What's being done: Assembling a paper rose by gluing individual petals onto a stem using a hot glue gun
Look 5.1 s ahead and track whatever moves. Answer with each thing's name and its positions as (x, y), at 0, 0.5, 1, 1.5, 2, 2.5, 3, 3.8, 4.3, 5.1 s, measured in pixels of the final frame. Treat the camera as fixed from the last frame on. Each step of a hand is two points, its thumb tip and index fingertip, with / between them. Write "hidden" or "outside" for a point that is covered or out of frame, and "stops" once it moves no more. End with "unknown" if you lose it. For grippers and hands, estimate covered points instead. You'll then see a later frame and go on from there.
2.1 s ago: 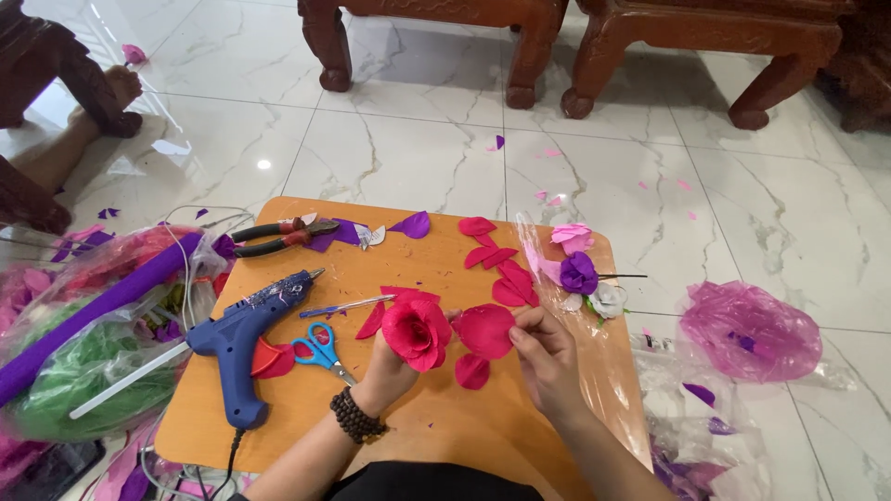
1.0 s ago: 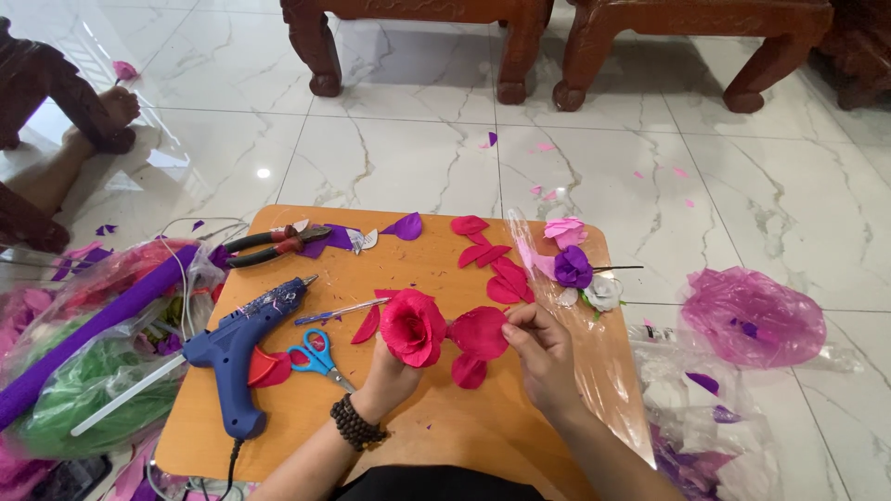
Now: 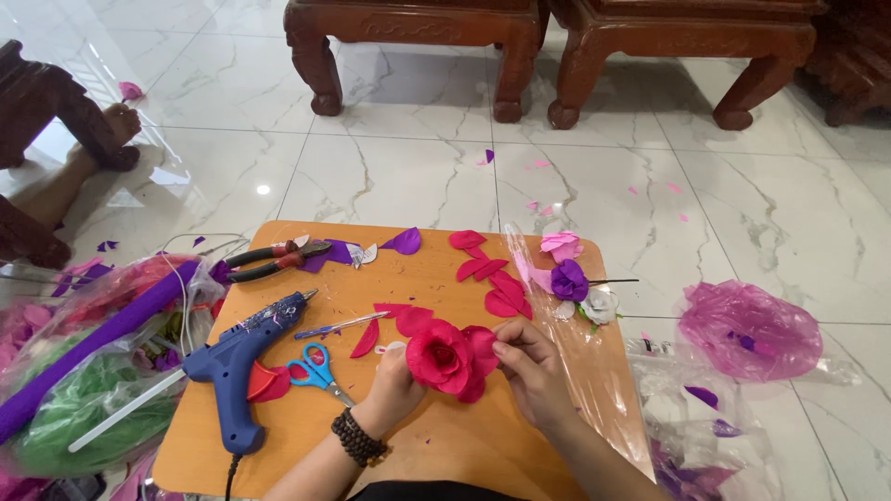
red paper rose on a stem: (440, 356) (439, 361) (442, 363) (447, 365) (448, 361) (444, 323) (459, 321) (459, 324) (459, 336) (463, 373)
left hand: (434, 359)/(425, 365) (430, 363)/(425, 370) (427, 358)/(423, 369) (431, 356)/(429, 368) (428, 361)/(424, 372) (453, 359)/(462, 346) (460, 364)/(467, 355) (455, 364)/(453, 367) (444, 367)/(436, 375) (464, 387)/(451, 337)
right hand: (496, 347)/(500, 351) (488, 358)/(494, 357) (484, 360)/(478, 346) (463, 372)/(459, 345) (460, 373)/(462, 343) (465, 351)/(465, 349) (465, 352)/(467, 349) (465, 355)/(465, 359) (474, 355)/(470, 338) (453, 391)/(481, 326)

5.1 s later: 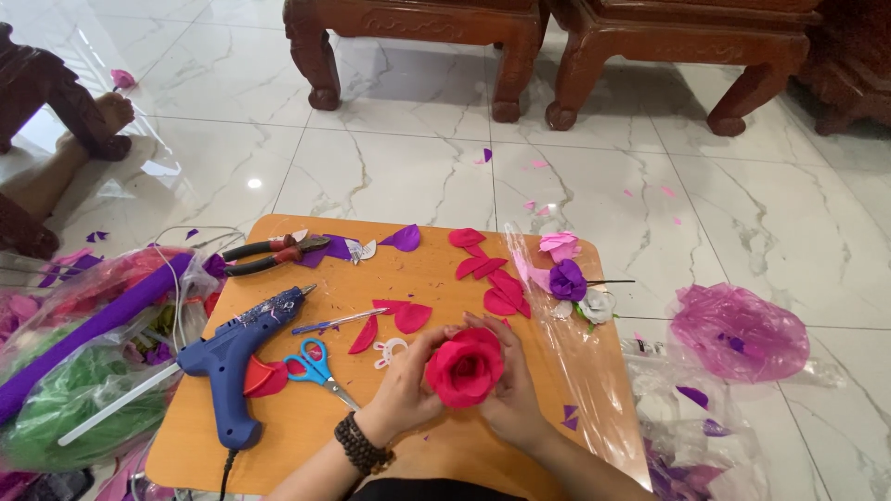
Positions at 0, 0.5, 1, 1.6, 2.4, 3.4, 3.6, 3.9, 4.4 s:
red paper rose on a stem: (465, 367) (470, 386) (468, 382) (460, 381) (452, 407) (460, 403) (460, 403) (461, 379) (495, 304)
left hand: (465, 382)/(453, 332) (447, 365)/(452, 352) (453, 369)/(471, 348) (434, 355)/(454, 352) (435, 368)/(428, 392) (429, 394)/(415, 339) (426, 394)/(419, 346) (424, 389)/(434, 370) (282, 384)/(258, 417)
right hand: (455, 386)/(484, 322) (460, 383)/(455, 336) (465, 372)/(466, 342) (463, 366)/(463, 339) (457, 397)/(447, 384) (454, 400)/(451, 383) (453, 400)/(453, 387) (460, 391)/(463, 360) (492, 333)/(497, 308)

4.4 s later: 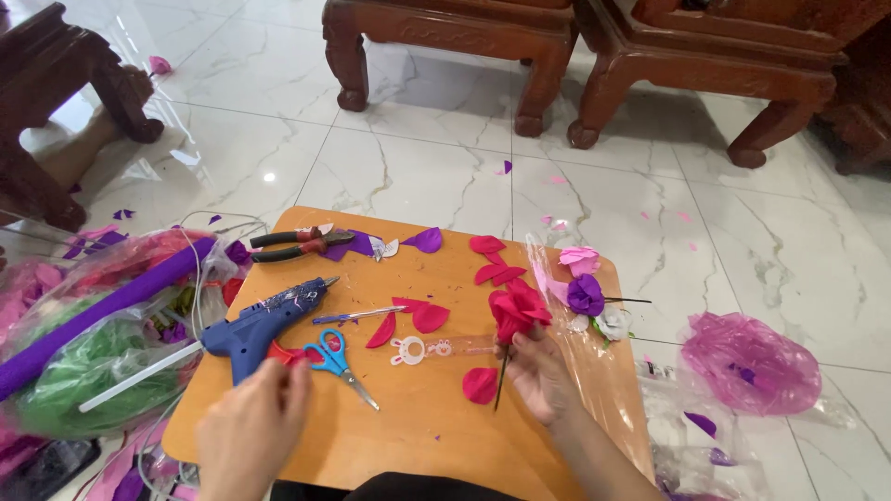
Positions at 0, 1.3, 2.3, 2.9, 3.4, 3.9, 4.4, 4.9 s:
blue hot glue gun: (255, 331) (375, 361) (375, 368) (354, 367) (246, 340) (270, 320) (254, 312) (254, 312)
blue and clear pen: (358, 315) (358, 315) (358, 315) (358, 315) (358, 315) (358, 315) (307, 321) (341, 321)
left hand: (308, 370)/(282, 401) (383, 420)/(397, 400) (381, 432)/(394, 411) (358, 431)/(377, 419) (229, 350)/(248, 379) (259, 332)/(234, 358) (305, 341)/(280, 346) (331, 332)/(320, 337)

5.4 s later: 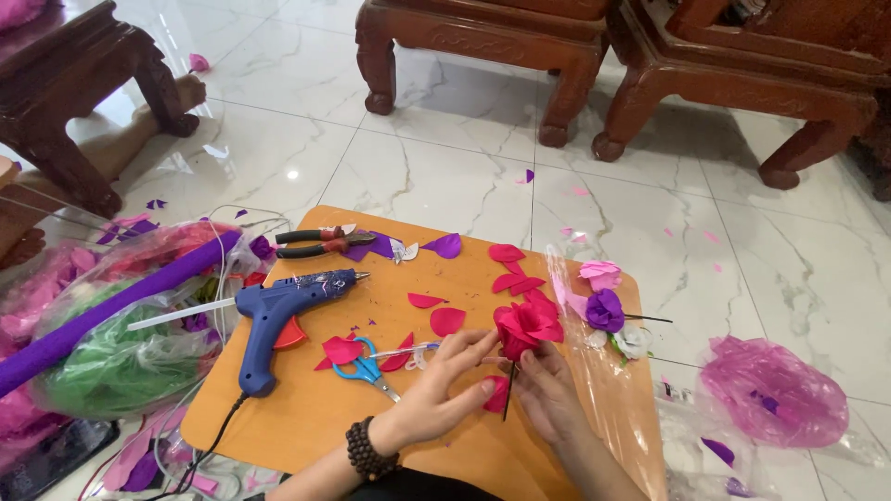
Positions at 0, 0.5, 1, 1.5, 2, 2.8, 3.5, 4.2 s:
red paper rose on a stem: (526, 327) (518, 337) (516, 343) (521, 324) (504, 325) (514, 314) (517, 315) (526, 314)
blue hot glue gun: (278, 306) (278, 306) (278, 306) (278, 306) (278, 303) (377, 359) (406, 371) (421, 382)
left hand: (493, 384)/(501, 331) (496, 386)/(495, 351) (460, 370)/(479, 343) (354, 347)/(354, 354) (280, 343)/(263, 346) (378, 406)/(398, 394) (413, 416)/(419, 392) (423, 425)/(431, 399)
right hand: (524, 355)/(519, 328) (511, 363)/(512, 336) (504, 369)/(519, 330) (520, 353)/(522, 327) (522, 346)/(521, 326) (531, 336)/(514, 325) stops

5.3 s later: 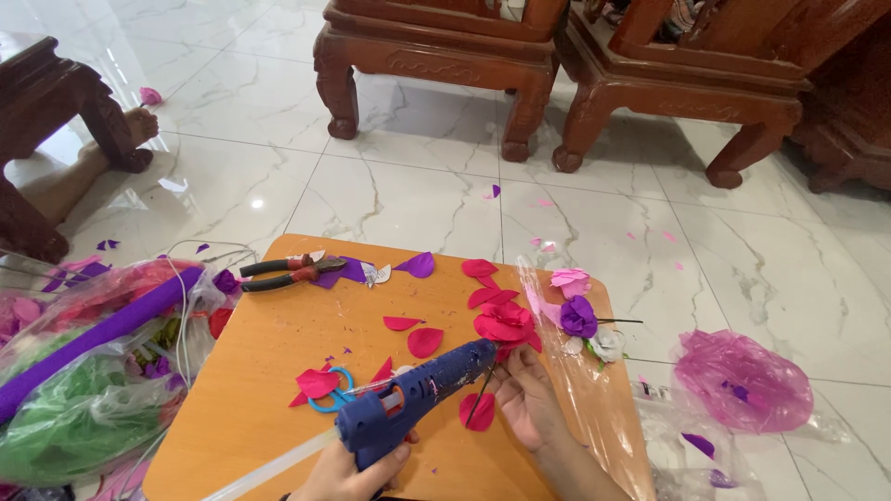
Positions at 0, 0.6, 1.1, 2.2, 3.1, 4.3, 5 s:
red paper rose on a stem: (504, 327) (508, 326) (490, 334) (475, 366) (465, 407) (458, 404) (454, 406)
blue hot glue gun: (395, 405) (400, 402) (229, 356) (255, 347) stops
left hand: (402, 450)/(409, 430) (403, 449)/(408, 433) (225, 374)/(227, 391) (449, 403)/(455, 376) (459, 414)/(460, 392) (449, 406)/(451, 394) (449, 408)/(450, 394)
right hand: (512, 355)/(512, 346) (518, 349)/(505, 338) (509, 348)/(486, 344) (498, 384)/(486, 395) (478, 424)/(482, 385) (468, 416)/(474, 390) (465, 419)/(471, 388)

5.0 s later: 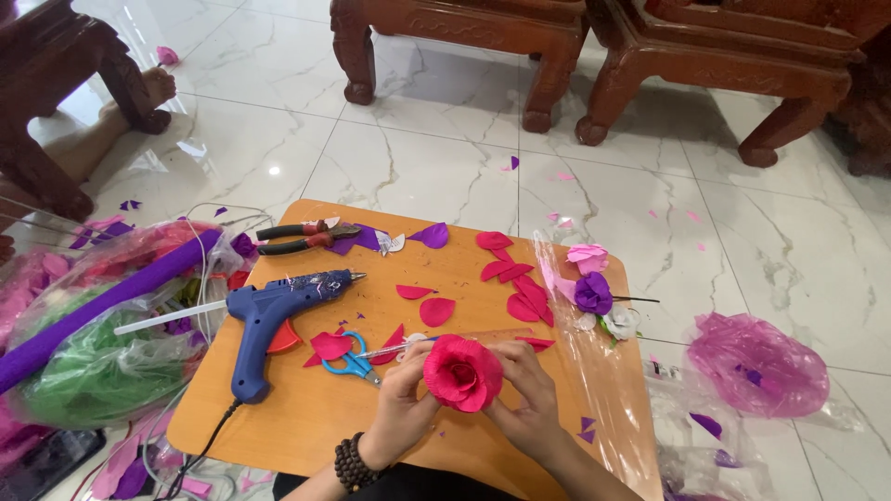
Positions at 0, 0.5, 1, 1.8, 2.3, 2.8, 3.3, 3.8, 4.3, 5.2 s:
red paper rose on a stem: (462, 374) (462, 376) (463, 380) (462, 380) (459, 372) (452, 364) (446, 354) stops
left hand: (457, 377)/(458, 363) (458, 380)/(462, 372) (461, 384)/(464, 378) (458, 387)/(461, 371) (455, 384)/(456, 365) (449, 385)/(447, 350) (444, 379)/(442, 340) (442, 381)/(435, 337) (441, 380)/(445, 347) (440, 379)/(449, 344)
right hand: (472, 387)/(480, 357) (473, 394)/(475, 367) (471, 395)/(477, 366) (477, 399)/(474, 366) (490, 388)/(476, 361) (504, 365)/(488, 357) (487, 370)/(475, 359) (477, 376)/(469, 369) (472, 379)/(471, 379) (478, 379)/(475, 382)

